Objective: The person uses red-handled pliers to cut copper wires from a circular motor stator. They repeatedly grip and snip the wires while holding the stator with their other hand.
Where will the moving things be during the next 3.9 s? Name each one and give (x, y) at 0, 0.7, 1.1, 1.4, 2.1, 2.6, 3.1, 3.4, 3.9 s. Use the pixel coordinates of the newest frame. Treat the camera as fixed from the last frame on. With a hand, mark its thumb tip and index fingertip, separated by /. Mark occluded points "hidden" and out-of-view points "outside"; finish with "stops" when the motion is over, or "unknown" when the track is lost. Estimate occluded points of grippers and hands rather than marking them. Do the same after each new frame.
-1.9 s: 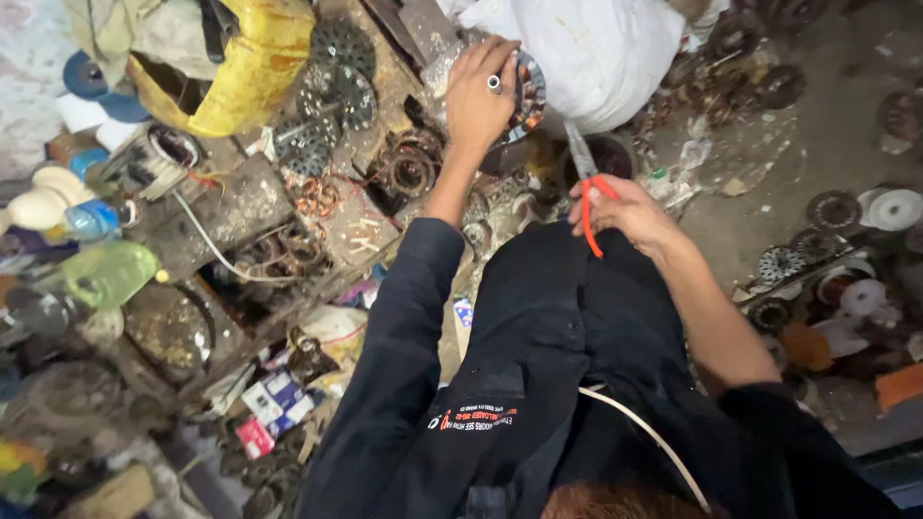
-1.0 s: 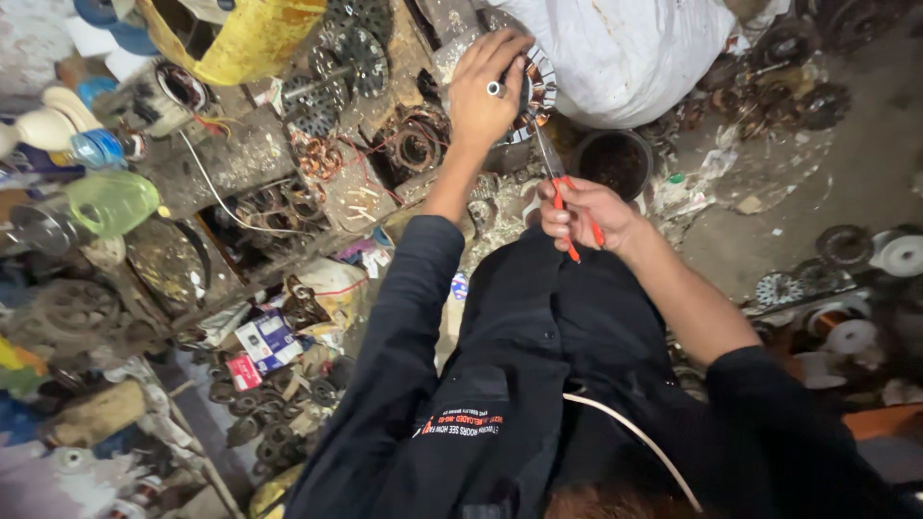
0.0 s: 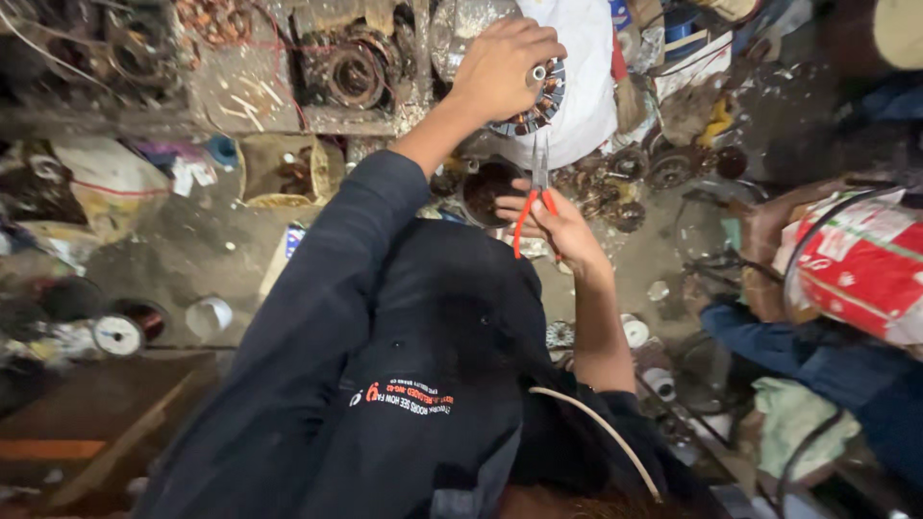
red-handled pliers: (539, 189) (523, 182) (525, 177) (531, 173) (554, 177) (546, 183) (545, 211) (551, 214) (566, 174)
round motor stator with copper windings: (525, 92) (508, 93) (506, 95) (508, 98) (532, 95) (527, 100) (533, 100) (523, 95) (525, 93)
left hand: (536, 85)/(556, 58) (529, 87)/(539, 59) (523, 87)/(537, 64) (520, 91)/(541, 65) (548, 72)/(567, 56) (547, 94)/(562, 71) (552, 97)/(576, 67) (541, 85)/(563, 62) (535, 75)/(561, 59)
right hand: (536, 202)/(519, 185) (520, 195)/(499, 183) (532, 174)/(516, 188) (530, 171)/(523, 194) (560, 191)/(544, 195) (561, 196)/(533, 187) (547, 232)/(537, 213) (549, 233)/(558, 210) (565, 193)/(572, 164)

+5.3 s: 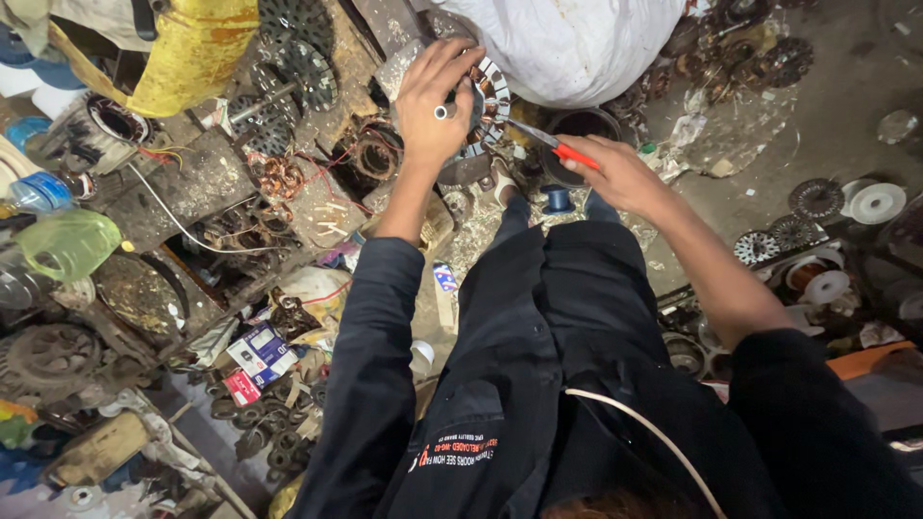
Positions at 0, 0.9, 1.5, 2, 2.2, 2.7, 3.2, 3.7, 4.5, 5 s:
red-handled pliers: (560, 147) (567, 142) (555, 156) (528, 164) (533, 167) (521, 163) (521, 164) (539, 114) (438, 251) (416, 222)
round motor stator with copper windings: (463, 105) (462, 114) (468, 121) (463, 116) (465, 120) (456, 115) (463, 112) (474, 124) (505, 133) (479, 126)
left hand: (459, 81)/(474, 50) (467, 90)/(482, 58) (467, 100)/(481, 70) (464, 102)/(478, 67) (464, 103)/(478, 70) (457, 105)/(473, 73) (462, 106)/(474, 63) (466, 104)/(482, 66) (505, 132)/(504, 84) (486, 119)/(486, 84)
right hand: (566, 163)/(556, 135) (578, 150)/(565, 135) (554, 168)/(565, 171) (533, 174)/(526, 183) (526, 175)/(526, 184) (520, 175)/(514, 176) (510, 172)/(511, 170) (542, 121)/(541, 111) (430, 255)/(433, 245) (416, 235)/(412, 226)

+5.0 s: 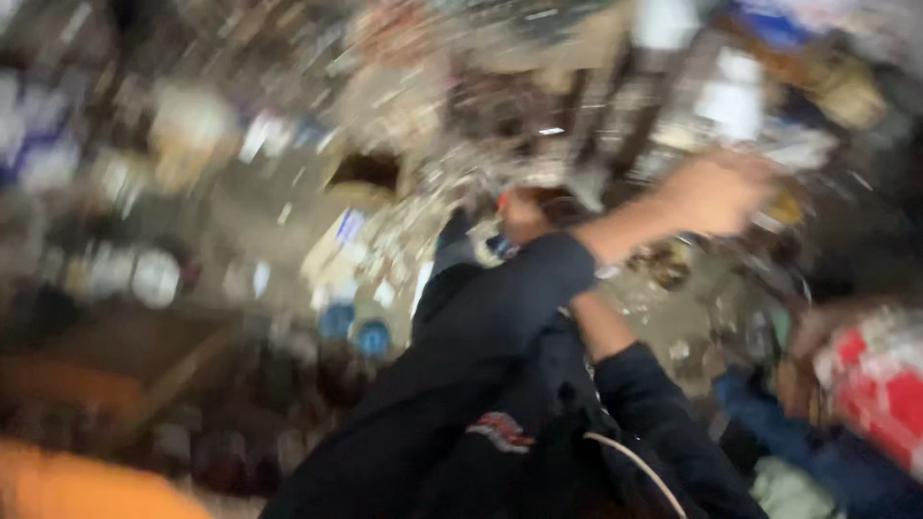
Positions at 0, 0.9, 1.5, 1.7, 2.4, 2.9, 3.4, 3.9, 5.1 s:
red-handled pliers: (503, 202) (690, 344) (697, 343) (700, 343) (722, 345) (701, 330) (705, 321) (712, 321) (717, 321)
round motor stator with copper windings: (717, 209) (722, 215) (731, 220) (731, 220) (720, 234) (730, 239) (728, 239) (725, 243) (736, 236)
left hand: (736, 212)/(758, 190) (739, 207)/(777, 195) (755, 201)/(784, 186) (763, 197)/(771, 180) (740, 221)/(767, 207) (750, 223)/(785, 211) (748, 225)/(781, 213) (747, 230)/(781, 218) (748, 222)/(784, 215)
right hand: (494, 212)/(495, 201) (681, 345)/(691, 341) (692, 339)/(698, 338) (695, 339)/(697, 339) (718, 349)/(711, 341) (702, 342)/(683, 322) (706, 332)/(684, 312) (710, 331)/(690, 317) (710, 335)/(719, 319)

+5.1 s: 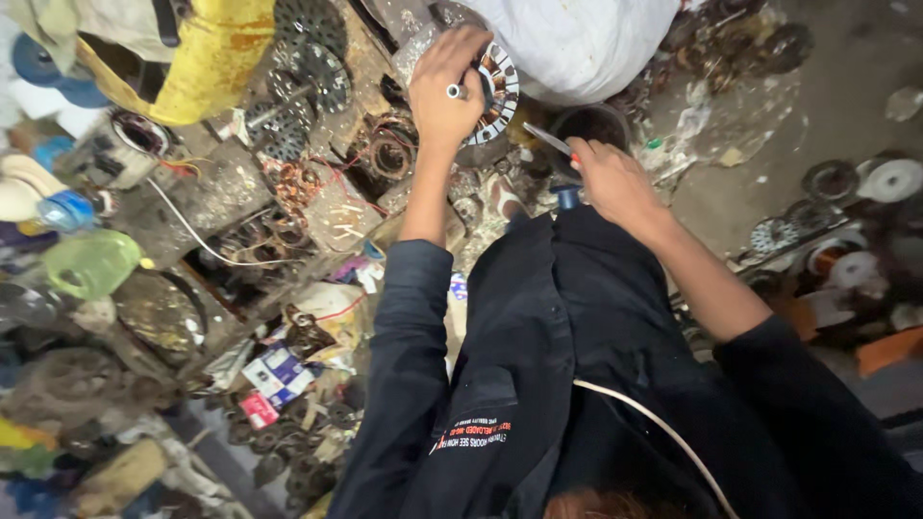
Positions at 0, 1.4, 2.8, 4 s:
red-handled pliers: (571, 151) (542, 148) (546, 166) (376, 238)
round motor stator with copper windings: (473, 92) (467, 93) (481, 115) (501, 137)
left hand: (467, 75)/(483, 38) (464, 77)/(475, 37) (471, 95)/(482, 56) (510, 124)/(501, 75)
right hand: (577, 169)/(573, 147) (540, 161)/(534, 160) (543, 170)/(544, 155) (382, 244)/(382, 235)

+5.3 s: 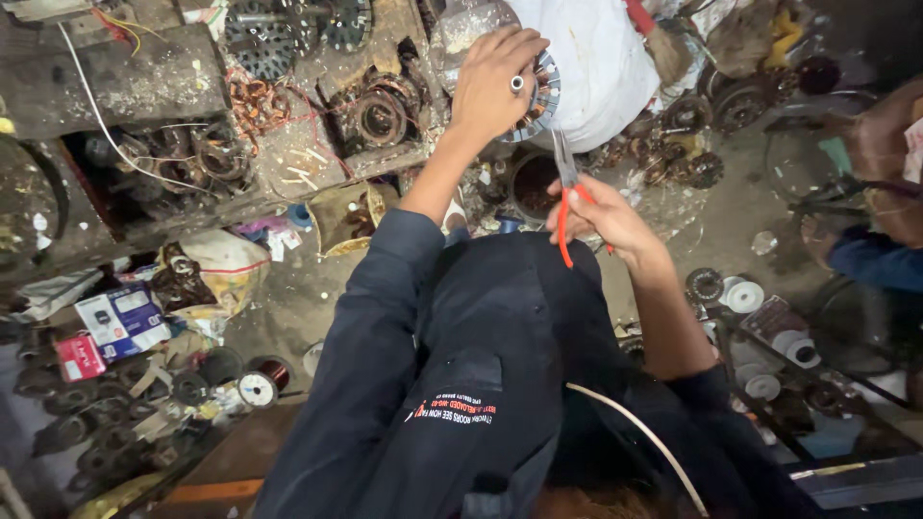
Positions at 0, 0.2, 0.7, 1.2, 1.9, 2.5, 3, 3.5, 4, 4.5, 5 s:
red-handled pliers: (570, 187) (568, 172) (554, 155) (567, 158) (582, 170) (594, 153) (584, 151) (569, 156) (570, 158) (578, 158) (558, 163)
round motor stator with copper windings: (519, 95) (521, 94) (519, 95) (519, 99) (532, 98) (531, 107) (524, 105) (518, 123) (515, 122) (519, 124) (512, 122)
left hand: (527, 68)/(542, 39) (528, 69)/(542, 43) (530, 75)/(543, 47) (526, 77)/(544, 55) (546, 77)/(562, 56) (548, 87)/(562, 68) (538, 101)/(548, 81) (533, 112)/(547, 84) (532, 115)/(549, 86) (535, 116)/(550, 88) (529, 114)/(544, 92)
right hand: (571, 193)/(555, 193) (568, 177)/(551, 180) (555, 161)/(546, 169) (559, 168)/(562, 161) (585, 179)/(568, 178) (598, 161)/(580, 167) (582, 168)/(581, 166) (572, 157)/(573, 168) (566, 168)/(565, 173) (575, 173)/(575, 171) (563, 161)/(553, 171)

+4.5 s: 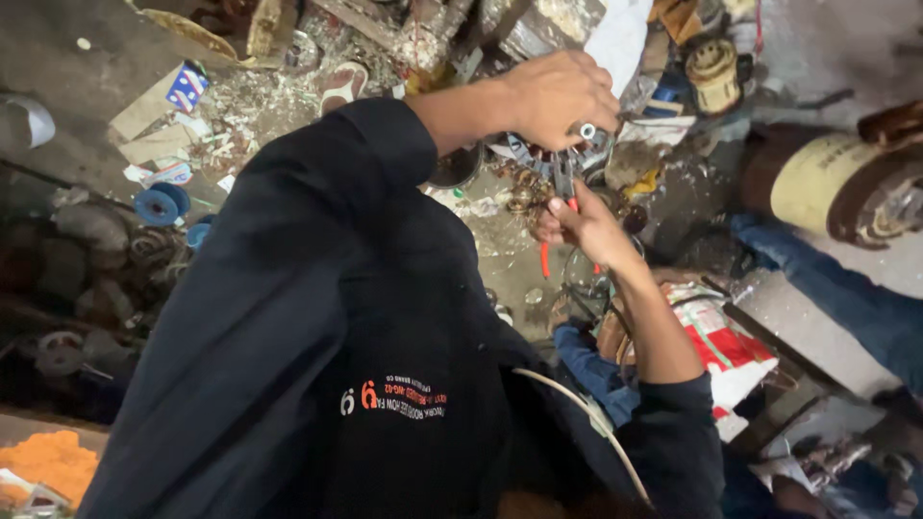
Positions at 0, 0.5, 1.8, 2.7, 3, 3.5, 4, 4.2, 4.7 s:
red-handled pliers: (565, 199) (560, 196) (581, 221) (595, 201) (591, 196) (569, 193) (553, 193) (559, 190) (554, 185)
round motor stator with copper windings: (555, 133) (552, 126) (598, 125) (615, 130) (613, 127) (607, 123) (593, 126) (596, 120) (591, 116)
left hand: (575, 141)/(604, 131) (573, 135)/(598, 129) (631, 110)/(649, 106) (636, 112)/(659, 108) (637, 113)/(660, 109) (619, 112)/(647, 106) (608, 113)/(636, 107) (616, 110)/(644, 106) (608, 110)/(638, 102)
right hand: (554, 209)/(553, 206) (566, 199)/(549, 197) (574, 234)/(591, 206) (592, 214)/(605, 184) (588, 221)/(601, 190) (564, 209)/(567, 202) (542, 195)/(532, 207) (558, 190)/(543, 202) (553, 192)/(542, 207)

